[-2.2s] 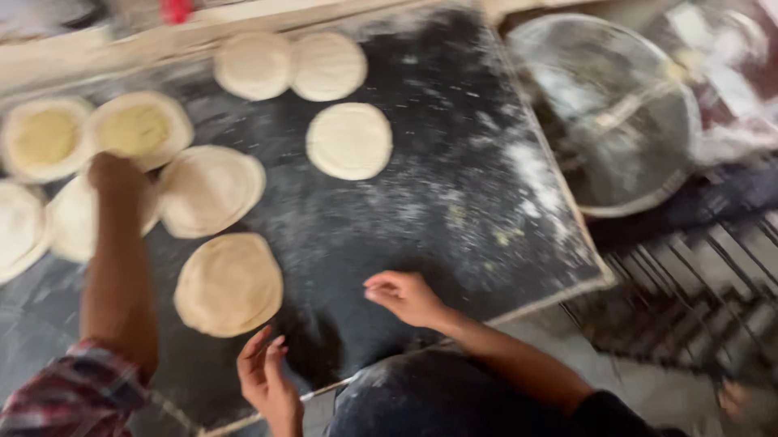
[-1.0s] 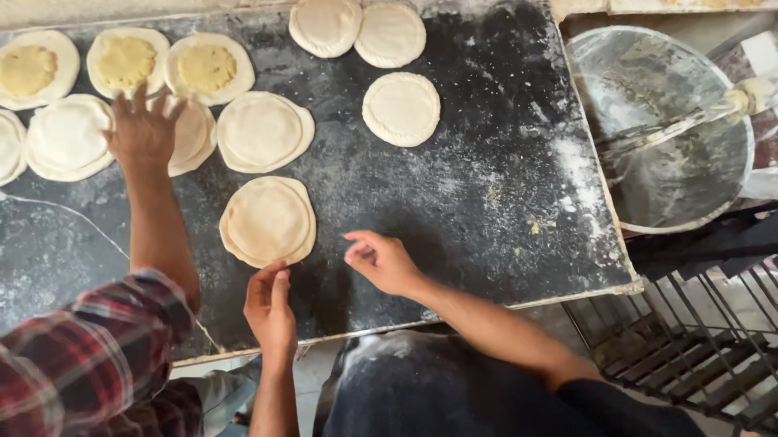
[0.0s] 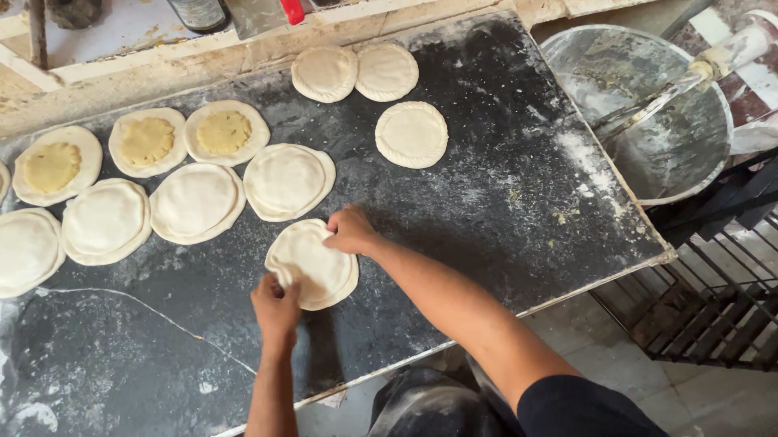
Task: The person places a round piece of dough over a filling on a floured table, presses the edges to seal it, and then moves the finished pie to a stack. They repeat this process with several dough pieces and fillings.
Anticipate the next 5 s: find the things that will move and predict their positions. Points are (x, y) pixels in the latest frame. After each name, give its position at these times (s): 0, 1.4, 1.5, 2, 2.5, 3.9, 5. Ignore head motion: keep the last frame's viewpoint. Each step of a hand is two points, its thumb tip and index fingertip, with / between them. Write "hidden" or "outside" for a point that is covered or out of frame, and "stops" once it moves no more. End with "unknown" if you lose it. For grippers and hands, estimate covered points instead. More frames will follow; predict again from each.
round filled dough pie: (312, 263) (492, 252) (490, 251) (482, 250) (486, 248) (496, 259) (491, 257)
left hand: (297, 281)/(286, 281) (451, 245)/(442, 248) (450, 245)/(442, 248) (444, 245)/(439, 247) (439, 242)/(439, 239) (459, 237)/(453, 212) (417, 239)/(422, 223)
right hand: (324, 242)/(332, 232) (465, 256)/(466, 222) (465, 259)/(465, 226) (457, 258)/(455, 233) (450, 286)/(453, 255) (491, 236)/(488, 215) (450, 281)/(456, 247)

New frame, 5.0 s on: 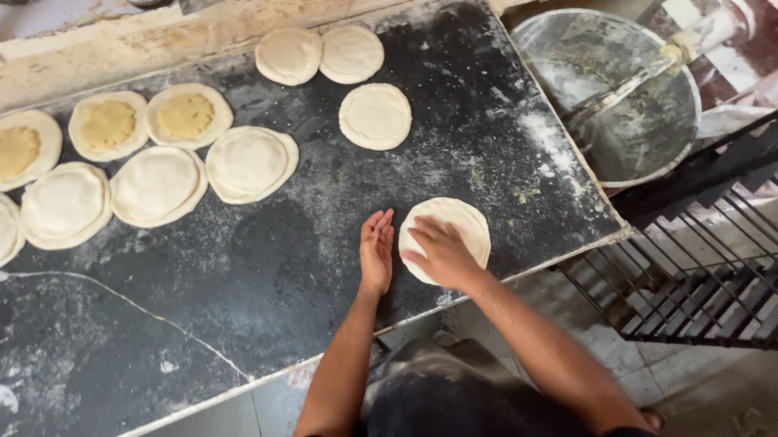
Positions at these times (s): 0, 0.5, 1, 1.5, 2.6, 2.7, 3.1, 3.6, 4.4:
left hand: (374, 227)/(380, 211) (410, 242)/(403, 212) (441, 238)/(420, 206) (440, 239)/(423, 207) (431, 198)/(425, 199) (430, 197)/(423, 196) (468, 227)/(444, 198) (472, 228)/(451, 198) (468, 232)/(455, 204)
right hand: (403, 266)/(411, 233) (425, 313)/(432, 270) (468, 271)/(476, 239) (452, 215)/(447, 201) (464, 204)/(441, 199) (465, 202)/(442, 203) (467, 206)/(448, 196) (476, 212)/(457, 199) (471, 210)/(463, 208)

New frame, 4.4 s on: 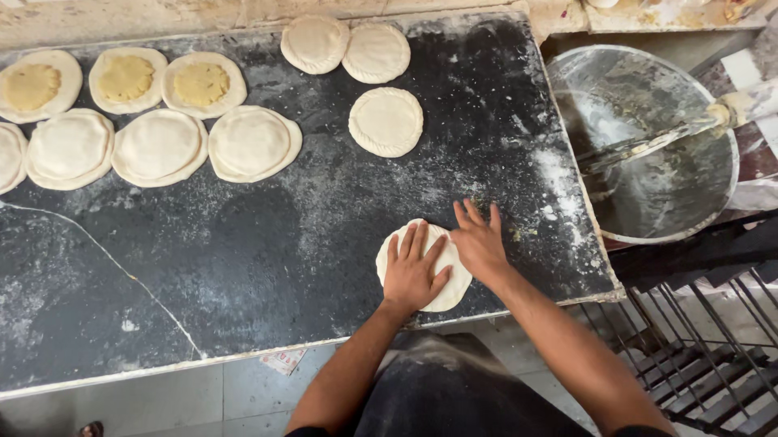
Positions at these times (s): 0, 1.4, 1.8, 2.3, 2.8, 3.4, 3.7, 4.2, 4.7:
right hand: (461, 245)/(455, 240) (468, 264)/(469, 258) (470, 270)/(473, 265) (465, 277)/(468, 273) (465, 285)/(468, 281) (452, 306)/(459, 285) (459, 293)/(466, 289) (453, 294)/(461, 295) (449, 270)/(480, 253)

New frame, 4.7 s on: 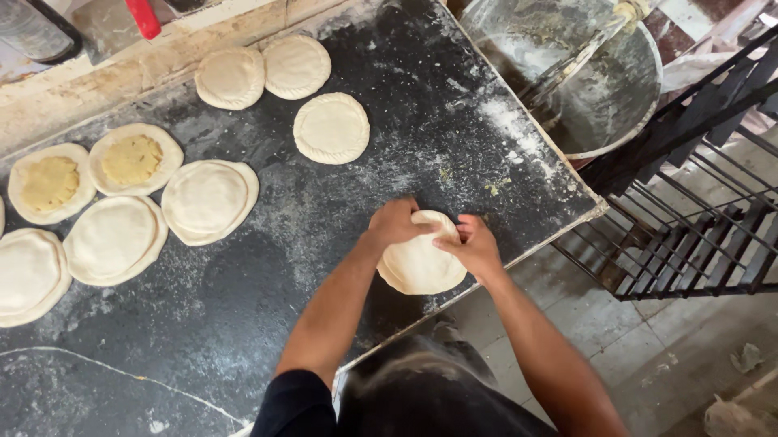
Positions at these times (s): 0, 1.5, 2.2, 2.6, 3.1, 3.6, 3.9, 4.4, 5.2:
round filled dough pie: (421, 252) (402, 257) (401, 258) (400, 258) (400, 259) (401, 260) (401, 264) (395, 267) (390, 268)
left hand: (432, 230)/(415, 210) (423, 255)/(375, 236) (421, 255)/(374, 237) (421, 255)/(374, 236) (421, 256)/(374, 237) (421, 258)/(375, 238) (420, 259)/(374, 240) (417, 261)/(372, 242) (413, 268)/(371, 245)
right hand: (441, 241)/(461, 215) (402, 218)/(390, 216) (418, 220)/(404, 218) (429, 230)/(410, 225) (430, 232)/(413, 221) (431, 236)/(418, 221) (443, 249)/(422, 232) (446, 260)/(424, 243) (432, 266)/(434, 263)

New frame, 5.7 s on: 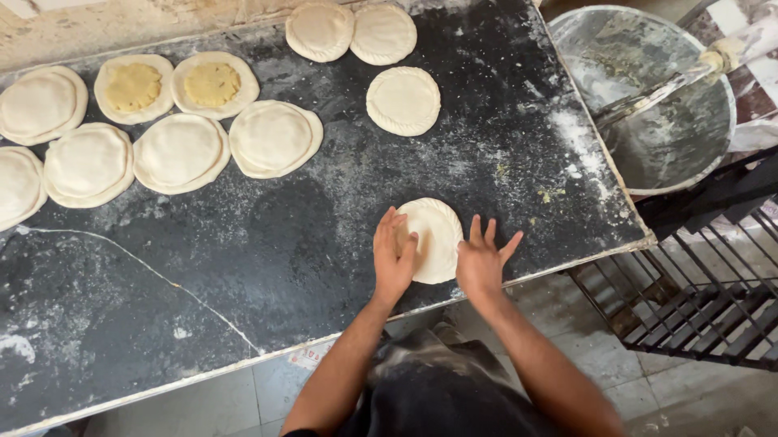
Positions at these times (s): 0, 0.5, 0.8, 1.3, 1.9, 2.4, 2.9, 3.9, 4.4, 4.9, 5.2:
round filled dough pie: (425, 240) (422, 241) (426, 244) (435, 264) (428, 241) (426, 235) (427, 236) (423, 236) (424, 234) (425, 239) (425, 242)
left hand: (412, 236)/(400, 214) (422, 213)/(413, 191) (442, 225)/(420, 199) (425, 268)/(429, 233) (403, 242)/(377, 228) (410, 238)/(383, 228) (406, 237)/(380, 230) (406, 238)/(373, 231) (406, 236)/(374, 228) (403, 241)/(377, 232) (393, 246)/(377, 233)
right hand: (462, 256)/(465, 246) (454, 266)/(460, 252) (455, 245)/(469, 222) (439, 273)/(437, 228) (426, 208)/(413, 200) (442, 206)/(421, 202) (445, 211)/(430, 205) (453, 217)/(437, 206) (457, 218)/(443, 206) (461, 225)/(449, 212) (471, 243)/(451, 221)

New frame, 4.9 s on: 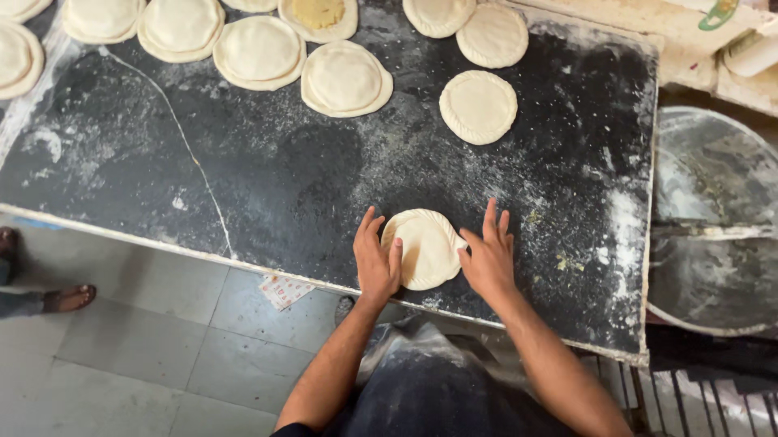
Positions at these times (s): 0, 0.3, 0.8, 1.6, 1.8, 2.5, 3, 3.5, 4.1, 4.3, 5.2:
round filled dough pie: (421, 249) (419, 252) (407, 253) (404, 252) (402, 251) (405, 251) stops
left hand: (397, 239)/(380, 218) (386, 238)/(380, 219) (380, 239)/(375, 213) (376, 237)/(376, 213) (376, 237)/(378, 215) (376, 237)/(378, 216) (375, 234)/(377, 214) stops
right hand: (462, 257)/(459, 239) (461, 278)/(456, 249) (447, 286)/(447, 257) (442, 276)/(445, 274) (438, 300)/(442, 270) (438, 293)/(444, 281) (431, 298)/(442, 284) (429, 296)/(438, 283) (430, 295)/(438, 288) (431, 285)/(438, 287) (422, 305)/(419, 276)

